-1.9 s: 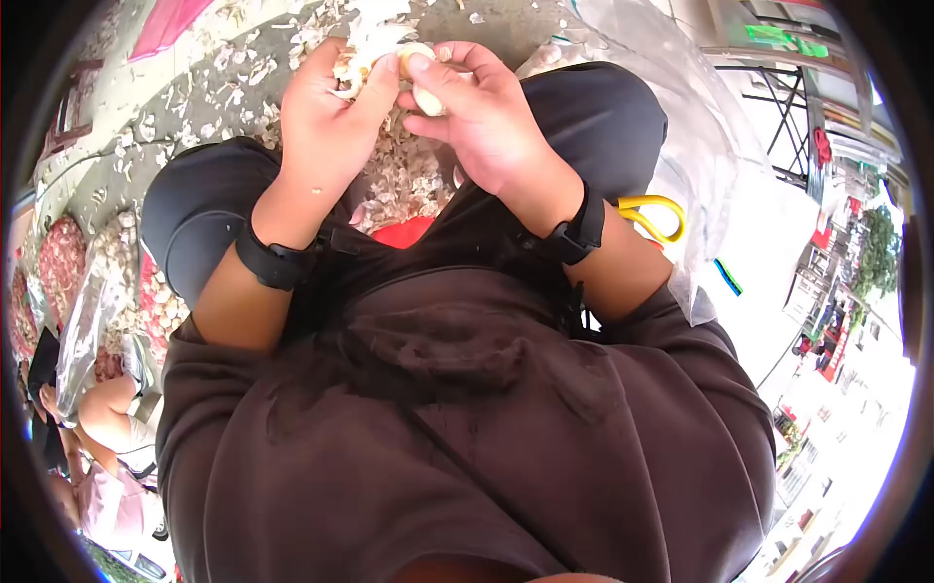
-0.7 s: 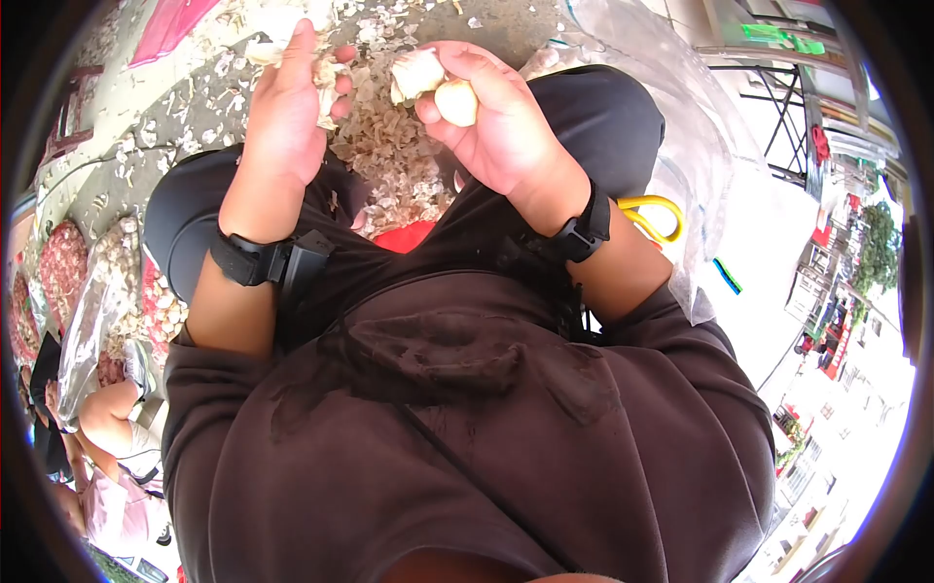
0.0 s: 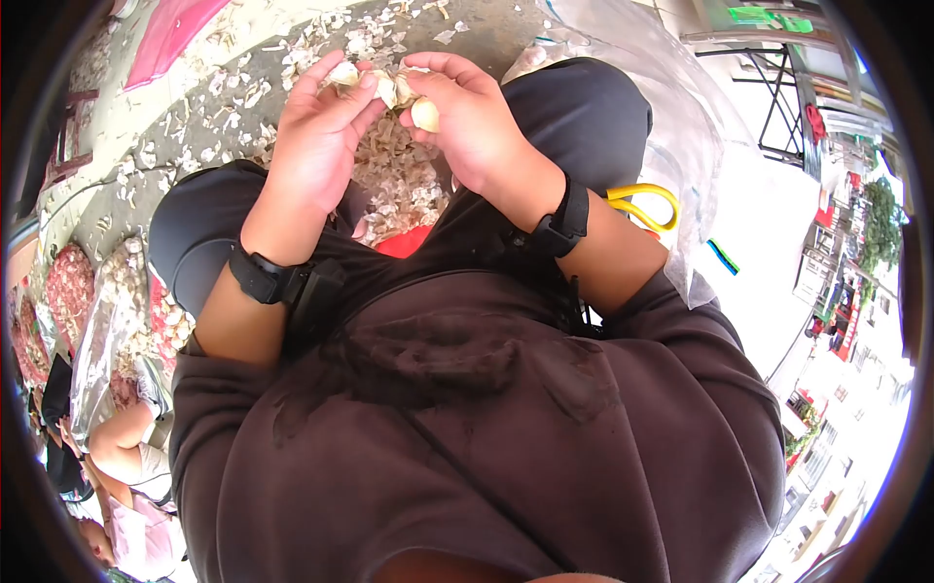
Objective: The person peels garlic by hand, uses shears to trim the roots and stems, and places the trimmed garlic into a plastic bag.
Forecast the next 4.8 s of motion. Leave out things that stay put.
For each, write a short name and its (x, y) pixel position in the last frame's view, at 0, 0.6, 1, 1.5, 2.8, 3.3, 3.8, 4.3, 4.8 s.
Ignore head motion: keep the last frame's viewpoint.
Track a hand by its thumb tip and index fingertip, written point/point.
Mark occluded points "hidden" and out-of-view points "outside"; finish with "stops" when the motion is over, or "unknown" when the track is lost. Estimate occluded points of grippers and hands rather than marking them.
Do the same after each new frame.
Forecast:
garlic cloves: (400, 93) (388, 94) (399, 118) (414, 110) (402, 123) (400, 109) (404, 129) (398, 245) (391, 374)
left hand: (361, 75)/(347, 58) (364, 76)/(373, 49) (347, 66)/(345, 48) (400, 94)/(403, 61) (366, 87)/(363, 42) (386, 89)/(397, 50) (544, 34)/outside (553, 78)/(581, 44) (626, 87)/(657, 68)
right hand: (410, 72)/(400, 70) (405, 68)/(386, 73) (385, 95)/(381, 88) (413, 65)/(392, 94) (392, 75)/(378, 96) (402, 76)/(387, 90) (386, 94)/(365, 91) (389, 273)/(410, 261) (387, 425)/(377, 396)

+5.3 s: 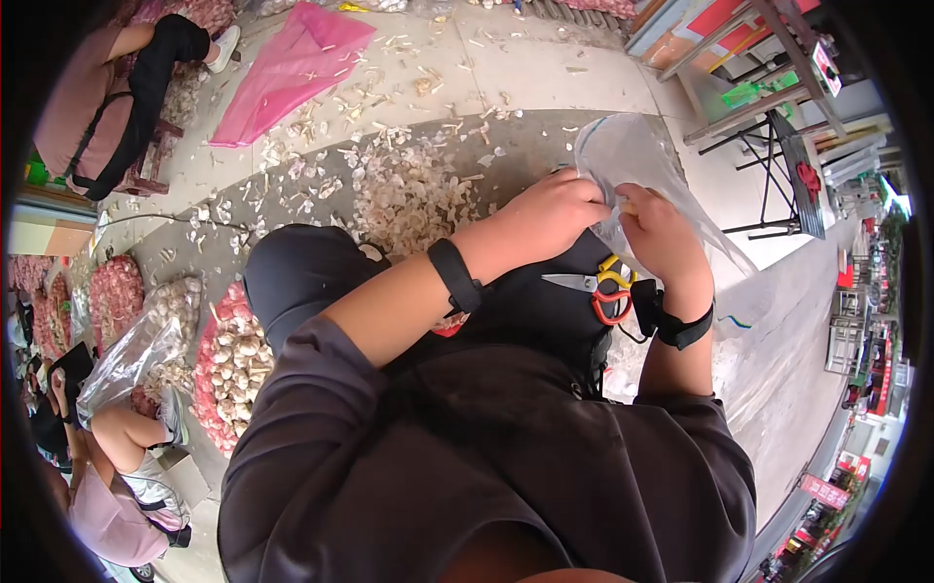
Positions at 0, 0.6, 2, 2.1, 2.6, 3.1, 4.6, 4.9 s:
garlic bulb: hidden hidden hidden hidden (209, 318) (296, 207) (352, 214) (366, 192)
shears with yellow and orange handles: (600, 287) (600, 287) (561, 282) (549, 287) (468, 240) (391, 212) (603, 242) (599, 240)
clear plastic zip bag: (664, 197) (640, 203) (631, 216) stops
left hand: (580, 221)/(605, 214) (562, 201)/(582, 193) (259, 374)/(256, 362) (257, 369)/(257, 365) (188, 325)/(195, 310) (327, 215)/(295, 194) (364, 203)/(367, 184) (343, 155)/(364, 131)
right hand: (631, 210)/(627, 189) (593, 292)/(606, 287) (575, 318)/(559, 261) (567, 322)/(547, 270) (487, 283)/(464, 207) (442, 255)/(403, 190) (607, 260)/(620, 223) (603, 252)/(619, 220)

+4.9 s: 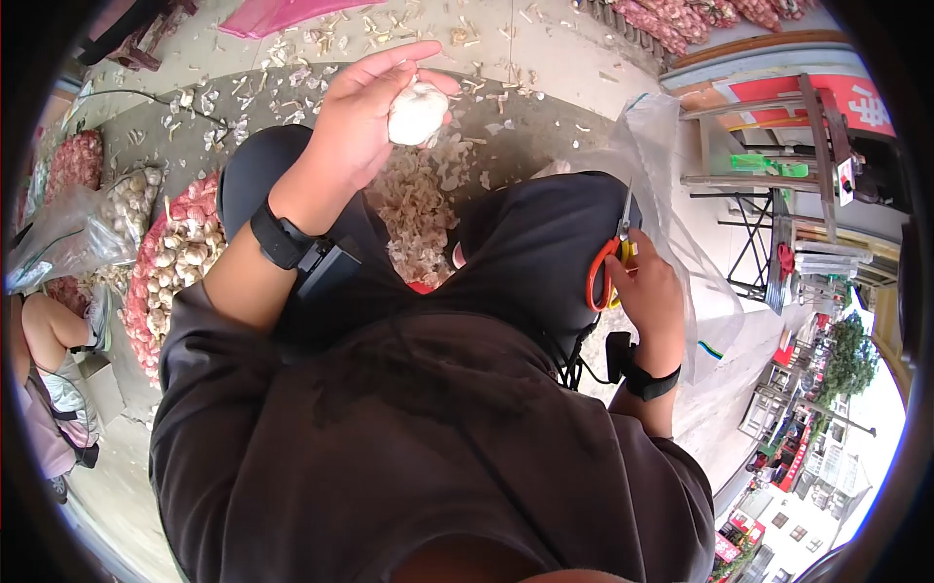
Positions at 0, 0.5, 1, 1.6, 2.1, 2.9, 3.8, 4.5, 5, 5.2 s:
garlic bulb: (417, 114) (478, 120) (504, 178) (503, 176) (497, 188) (667, 262) (603, 230) (575, 209) (564, 230) (609, 240)
left hand: (412, 62)/(441, 49) (494, 133)/(499, 99) (511, 165)/(527, 150) (485, 143)/(503, 131) (503, 186)/(516, 143) (454, 143)/(441, 86) (578, 240)/(592, 203) (542, 220)/(540, 206) (557, 244)/(554, 211) (510, 158)/(514, 148)
right hand: (614, 259)/(636, 235) (532, 242)/(552, 192) (504, 177)/(509, 150) (483, 187)/(501, 141) (476, 210)/(497, 146) (646, 259)/(668, 229) (604, 225)/(613, 188) (569, 190)/(589, 166) (575, 200)/(564, 205) (612, 211)/(611, 216)

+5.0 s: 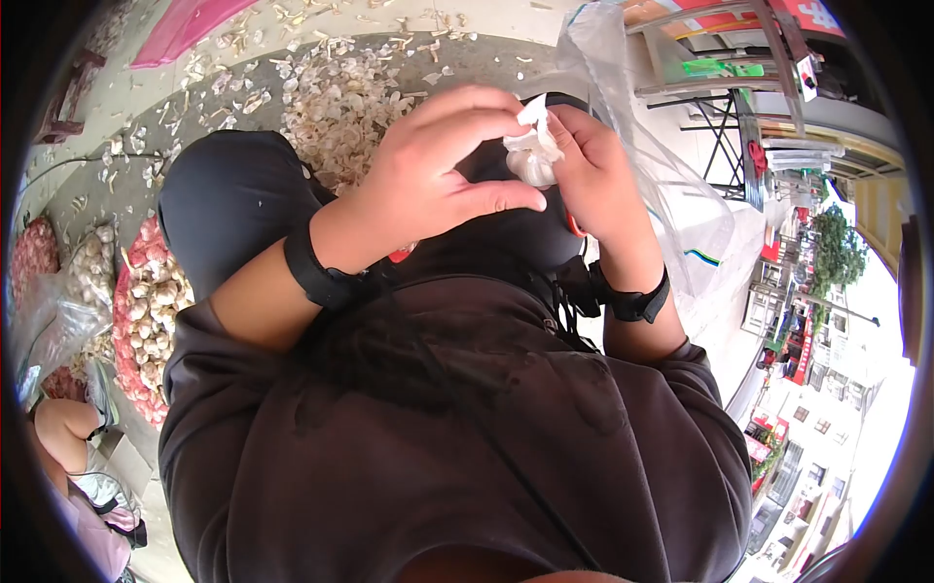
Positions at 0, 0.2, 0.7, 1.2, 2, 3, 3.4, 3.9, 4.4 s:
garlic bulb: (534, 153) (585, 155) (667, 202) hidden hidden hidden hidden hidden hidden
shears with yellow and orange handles: (574, 224) (574, 224) (574, 224) (574, 224) hidden hidden hidden (530, 256) hidden
clear plastic zip bag: (657, 175) (657, 175) (657, 175) (633, 123) (635, 215) stops
left hand: (531, 169)/(520, 132) (456, 90)/(458, 78) (442, 135)/(444, 93) (439, 117)/(432, 81) (106, 241)/(97, 240) (289, 304)/(281, 307) (242, 317)/(235, 321) (132, 260)/(122, 272) (173, 107)/(150, 102)
right hand: (539, 119)/(527, 128) (583, 123)/(581, 130) (665, 198)/(667, 181) (594, 211)/(615, 176) (588, 211)/(599, 179) (584, 311)/(583, 309) (579, 281)/(575, 281) (535, 274)/(534, 274) (501, 255)/(500, 255)

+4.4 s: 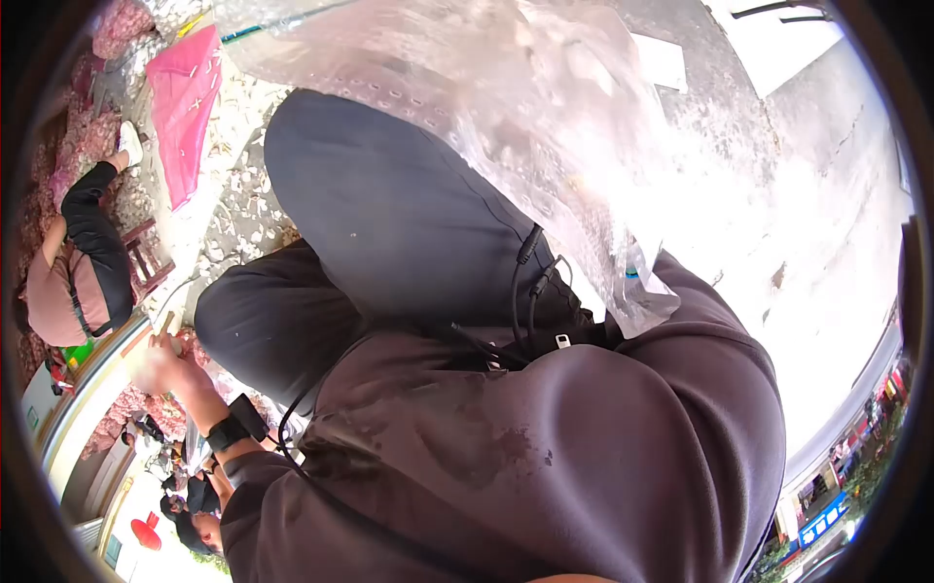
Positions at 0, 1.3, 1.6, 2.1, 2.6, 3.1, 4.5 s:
garlic bulb: hidden (96, 279) (114, 286) (129, 265) (158, 237) (162, 258) (213, 222)
shears with yellow and orange handles: hidden (136, 297) (157, 264) (186, 233) (191, 141) (360, 141) (332, 153)
left hand: (162, 334)/(156, 330) (88, 288)/(89, 265) (106, 303)/(107, 267) (116, 278)/(131, 240) (165, 247)/(145, 219) (172, 262)/(152, 242) (201, 229)/(216, 206)
right hand: (565, 196)/(566, 195) (219, 327)/(104, 261) (213, 297)/(132, 236) (220, 263)/(167, 202) (212, 172)/(206, 136) (420, 173)/(390, 113) (199, 238)/(214, 205)

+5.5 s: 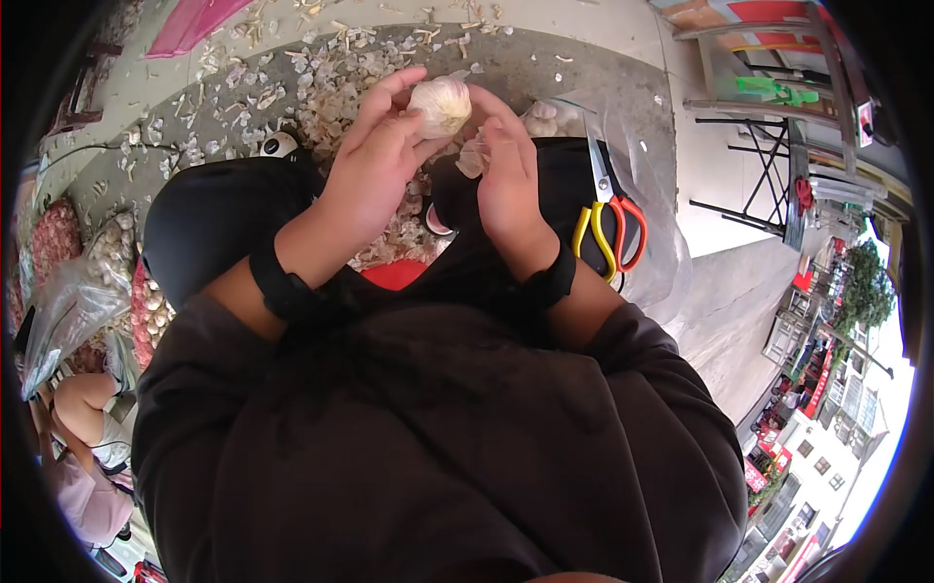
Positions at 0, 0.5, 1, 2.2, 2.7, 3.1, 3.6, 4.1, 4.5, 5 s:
garlic bulb: (439, 106) (455, 138) (457, 163) (440, 128) (449, 157) (442, 167) (436, 144) (474, 195) (648, 254) (642, 223)
clear plastic zip bag: (642, 182) (642, 182) (642, 182) (642, 182) (642, 182) (642, 182) (642, 182) (642, 182) (642, 182) (609, 159)
left hand: (401, 92)/(428, 70) (435, 120)/(439, 128) (443, 132)/(444, 149) (404, 115)/(417, 114) (422, 122)/(441, 150) (426, 122)/(449, 181) (403, 112)/(449, 116) (456, 172)/(470, 185) (470, 229)/(480, 212) (454, 242)/(465, 222)
right hand: (474, 120)/(466, 91) (444, 133)/(440, 131) (451, 142)/(440, 166) (420, 157)/(488, 86) (446, 135)/(444, 124) (465, 128)/(431, 128) (440, 166)/(448, 106) (461, 226)/(470, 160) (637, 265)/(638, 199) (631, 223)/(640, 171)

